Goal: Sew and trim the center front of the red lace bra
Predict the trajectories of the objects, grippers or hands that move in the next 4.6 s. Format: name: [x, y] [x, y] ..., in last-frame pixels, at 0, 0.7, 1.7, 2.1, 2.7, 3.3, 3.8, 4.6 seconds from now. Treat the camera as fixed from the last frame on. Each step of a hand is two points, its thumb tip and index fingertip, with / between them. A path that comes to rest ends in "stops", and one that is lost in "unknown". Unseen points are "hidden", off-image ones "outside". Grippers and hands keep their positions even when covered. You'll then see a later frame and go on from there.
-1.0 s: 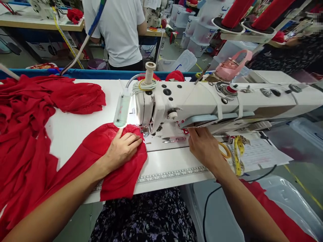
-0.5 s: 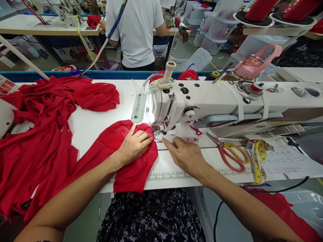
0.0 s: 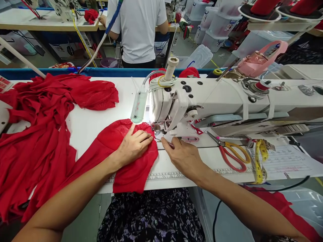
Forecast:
red lace bra: [127, 157] [127, 157] [127, 156] [127, 157] [130, 155] [130, 154] [129, 153] [127, 150]
awl with maroon handle: [171, 145] [170, 144] [172, 143] [163, 144] [160, 149] [160, 149] [160, 147] hidden
left hand: [148, 142]/[153, 139] [148, 142]/[153, 139] [147, 142]/[154, 138] [148, 142]/[154, 138] [147, 141]/[154, 138] [147, 138]/[154, 134] [148, 139]/[153, 137] [143, 133]/[151, 133]
right hand: [175, 146]/[163, 138] [171, 146]/[162, 138] [173, 146]/[163, 138] [164, 142]/[157, 139] [165, 146]/[156, 142] [164, 145]/[155, 139] [164, 144]/[154, 137] [165, 144]/[154, 135]

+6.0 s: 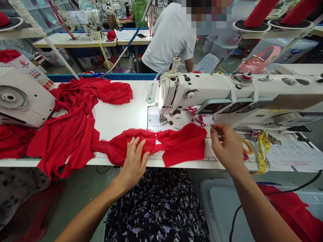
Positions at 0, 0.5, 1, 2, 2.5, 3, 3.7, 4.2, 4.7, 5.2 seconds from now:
red lace bra: [155, 143] [156, 142] [156, 140] [155, 138] [155, 139] [154, 138] [155, 134] stops
left hand: [145, 151]/[146, 139] [150, 159]/[156, 148] [159, 161]/[161, 146] [157, 160]/[155, 142] [155, 157]/[154, 139] [153, 149]/[155, 139] [152, 144]/[153, 128] [151, 144]/[156, 135] stops
right hand: [209, 131]/[206, 129] [169, 143]/[167, 136] [163, 134]/[156, 135] [160, 136]/[156, 139] [160, 137]/[155, 139] [161, 137]/[155, 137] [160, 147]/[157, 127] [160, 146]/[158, 125] [161, 145]/[156, 131] [159, 144]/[157, 128]

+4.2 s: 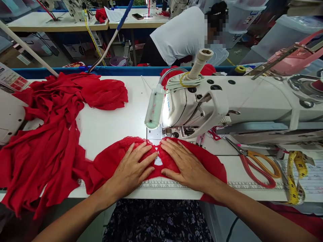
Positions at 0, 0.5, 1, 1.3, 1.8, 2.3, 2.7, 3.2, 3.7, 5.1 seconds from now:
red lace bra: [157, 155] [157, 154] [156, 154] [157, 156] [157, 160] [160, 170] [161, 177] [164, 183] [164, 182] [163, 177]
left hand: [151, 166]/[157, 153] [151, 166]/[158, 153] [151, 166]/[157, 154] [151, 168]/[157, 155] [156, 155]/[154, 142] [161, 159]/[161, 162] [163, 170]/[161, 173] [164, 171]/[160, 176] [162, 171]/[163, 171] [165, 171]/[163, 170]
right hand: [163, 171]/[160, 144] [163, 168]/[157, 149] [161, 168]/[158, 145] [164, 170]/[160, 146] [161, 154]/[156, 148] [167, 160]/[169, 164] [166, 166]/[162, 165] [166, 172]/[170, 175] [166, 170]/[169, 173] [170, 168]/[167, 166]

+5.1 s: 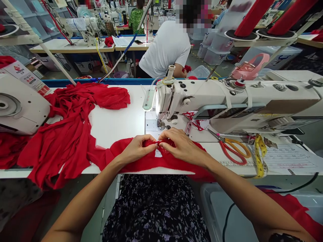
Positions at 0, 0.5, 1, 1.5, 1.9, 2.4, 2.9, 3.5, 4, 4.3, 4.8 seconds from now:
left hand: [158, 145]/[158, 147] [157, 148]/[158, 149] [152, 145]/[154, 141] [161, 166]/[160, 152] [160, 164]/[160, 154] [160, 164]/[159, 155] [160, 164]/[160, 153] [163, 146]/[162, 148] [157, 150]/[155, 147] [162, 167]/[164, 156] [160, 166]/[163, 156]
right hand: [162, 143]/[160, 143] [162, 144]/[163, 146] [166, 146]/[171, 146] [156, 138]/[157, 141] [156, 137]/[157, 139] [158, 137]/[159, 140] [159, 138]/[160, 140] [166, 144]/[165, 146] [163, 149]/[160, 149] [163, 146]/[162, 148] [173, 157]/[177, 155]

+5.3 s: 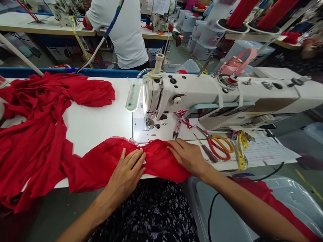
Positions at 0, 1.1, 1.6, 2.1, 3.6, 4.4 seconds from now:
red lace bra: [141, 157] [144, 150] [143, 150] stops
awl with maroon handle: [209, 154] hidden [152, 159] [152, 159] [154, 157] [157, 151]
left hand: [144, 166]/[148, 154] [145, 161]/[147, 146] [141, 154]/[145, 146] [140, 153]/[144, 143] [140, 154]/[143, 144] [139, 155]/[142, 146]

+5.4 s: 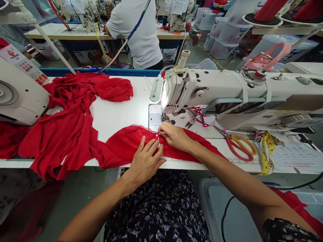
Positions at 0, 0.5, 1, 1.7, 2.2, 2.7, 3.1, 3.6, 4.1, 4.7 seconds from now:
awl with maroon handle: [160, 132] [160, 132] [162, 131] [163, 132] [164, 131] [163, 130] [163, 130] [185, 134] [242, 28] outside
left hand: [165, 158]/[164, 146] [168, 166]/[167, 151] [168, 167]/[168, 152] [161, 155]/[161, 142] [158, 162]/[162, 147] [158, 167]/[163, 148] [158, 170]/[164, 149] [157, 169]/[164, 150] [163, 177]/[170, 161] [156, 178]/[164, 168]
right hand: [162, 132]/[160, 133] [160, 129]/[160, 132] [160, 131]/[160, 132] [159, 133]/[160, 135] [157, 133]/[161, 134] [156, 134]/[164, 133] [156, 134]/[165, 133] [174, 136]/[174, 132] [236, 31]/[217, 48] [216, 16]/[209, 62]

